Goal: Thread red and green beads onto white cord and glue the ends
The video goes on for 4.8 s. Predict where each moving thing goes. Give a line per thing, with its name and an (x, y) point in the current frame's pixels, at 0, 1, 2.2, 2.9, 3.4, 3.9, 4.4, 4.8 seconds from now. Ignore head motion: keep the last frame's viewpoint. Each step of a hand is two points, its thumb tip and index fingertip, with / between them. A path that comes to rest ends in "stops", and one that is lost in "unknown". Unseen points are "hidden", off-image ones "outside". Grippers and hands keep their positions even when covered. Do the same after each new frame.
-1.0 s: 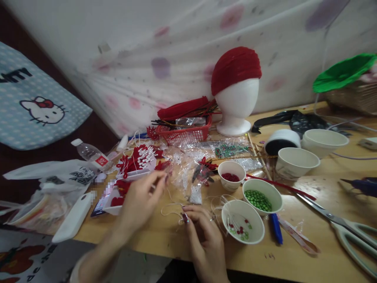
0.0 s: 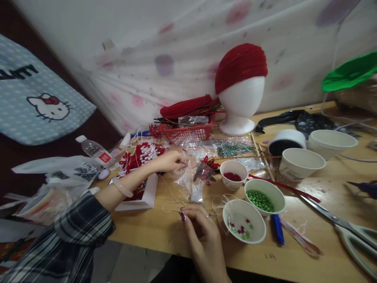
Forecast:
left hand: (186, 168)/(182, 171) (178, 204)/(174, 197) (179, 211)/(178, 199) (177, 217)/(173, 196) (176, 217)/(168, 196) (175, 217)/(179, 208) (174, 214)/(178, 212) (174, 212)/(176, 211)

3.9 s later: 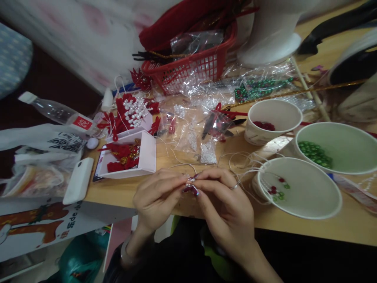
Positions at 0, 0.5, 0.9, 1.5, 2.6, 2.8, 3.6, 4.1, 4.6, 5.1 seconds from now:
left hand: (185, 186)/(189, 178) (183, 183)/(188, 181) (182, 181)/(185, 180) (181, 182)/(188, 181) (164, 175)/(170, 174) (152, 170)/(156, 170) (185, 183)/(189, 182) (183, 184)/(192, 181) (175, 173)/(176, 184) (185, 172)/(179, 185)
right hand: (199, 188)/(190, 187) (199, 186)/(189, 185) (200, 185)/(190, 183) (198, 185)/(189, 181) (197, 186)/(193, 187) (198, 184)/(196, 176) (200, 187)/(191, 187) (200, 188)/(190, 188) (200, 188)/(190, 189) (202, 185)/(192, 184)

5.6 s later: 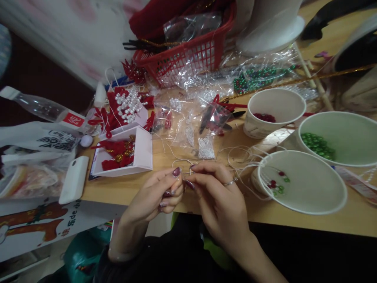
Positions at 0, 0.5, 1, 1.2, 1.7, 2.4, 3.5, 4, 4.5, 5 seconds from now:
left hand: (181, 168)/(172, 191) (184, 171)/(169, 192) (184, 170)/(171, 193) (183, 170)/(172, 192) (183, 171)/(175, 194) (180, 175)/(175, 192) (182, 173)/(177, 193) (180, 173)/(176, 192) (155, 164)/(156, 185) (179, 170)/(178, 188)
right hand: (197, 182)/(186, 180) (194, 183)/(181, 177) (191, 184)/(181, 176) (189, 184)/(181, 175) (192, 182)/(182, 176) (193, 183)/(182, 179) (191, 185)/(180, 180) (191, 184)/(183, 179) (195, 178)/(188, 171) (193, 184)/(185, 184)

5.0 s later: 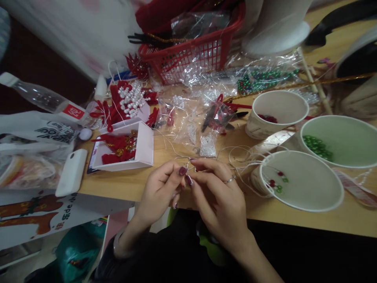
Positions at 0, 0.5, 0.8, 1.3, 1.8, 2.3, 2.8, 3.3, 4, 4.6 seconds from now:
left hand: (183, 166)/(180, 184) (184, 156)/(186, 177) (186, 156)/(188, 175) (187, 157)/(189, 174) (187, 156)/(189, 174) (186, 160)/(191, 175) (186, 166)/(186, 177) (188, 176)/(188, 177) (186, 174)/(186, 172) (186, 172)/(184, 176)

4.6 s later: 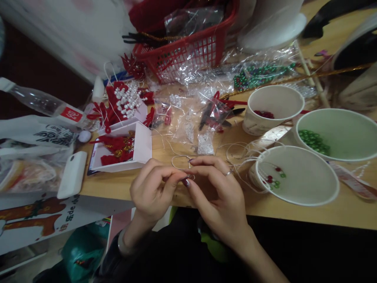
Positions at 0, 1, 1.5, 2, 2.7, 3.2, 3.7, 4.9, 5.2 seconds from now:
left hand: (183, 170)/(181, 174) (172, 163)/(183, 172) (183, 159)/(187, 180) (184, 162)/(188, 180) (188, 169)/(190, 179) (188, 170)/(186, 176) (181, 172)/(185, 173) (178, 173)/(176, 187) (180, 173)/(175, 188)
right hand: (190, 179)/(185, 174) (192, 184)/(182, 185) (192, 183)/(184, 185) (191, 182)/(183, 183) (191, 184)/(184, 185) (191, 184)/(182, 184) (192, 180)/(183, 178) (191, 181)/(184, 190) (191, 180)/(186, 191)

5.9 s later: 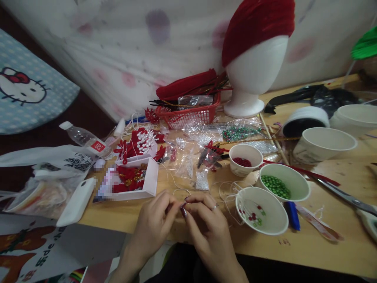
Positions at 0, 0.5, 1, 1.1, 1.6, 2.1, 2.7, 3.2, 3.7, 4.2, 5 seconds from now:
small clear bag of white beads: (186, 164) (186, 164) (186, 164) (186, 164) (191, 163) (182, 150) stops
left hand: (175, 199)/(175, 212) (175, 199)/(176, 213) (156, 171)/(161, 172) (151, 155)/(157, 150) (191, 161)/(189, 159) (175, 140)/(174, 144) (185, 202)/(185, 201) (184, 210)/(186, 206) stops
right hand: (189, 210)/(182, 214) (190, 212)/(183, 205) (192, 210)/(183, 211) (190, 210)/(183, 212) (189, 211)/(181, 215) (192, 210)/(185, 214) (194, 212)/(187, 207) (192, 215)/(185, 211) stops

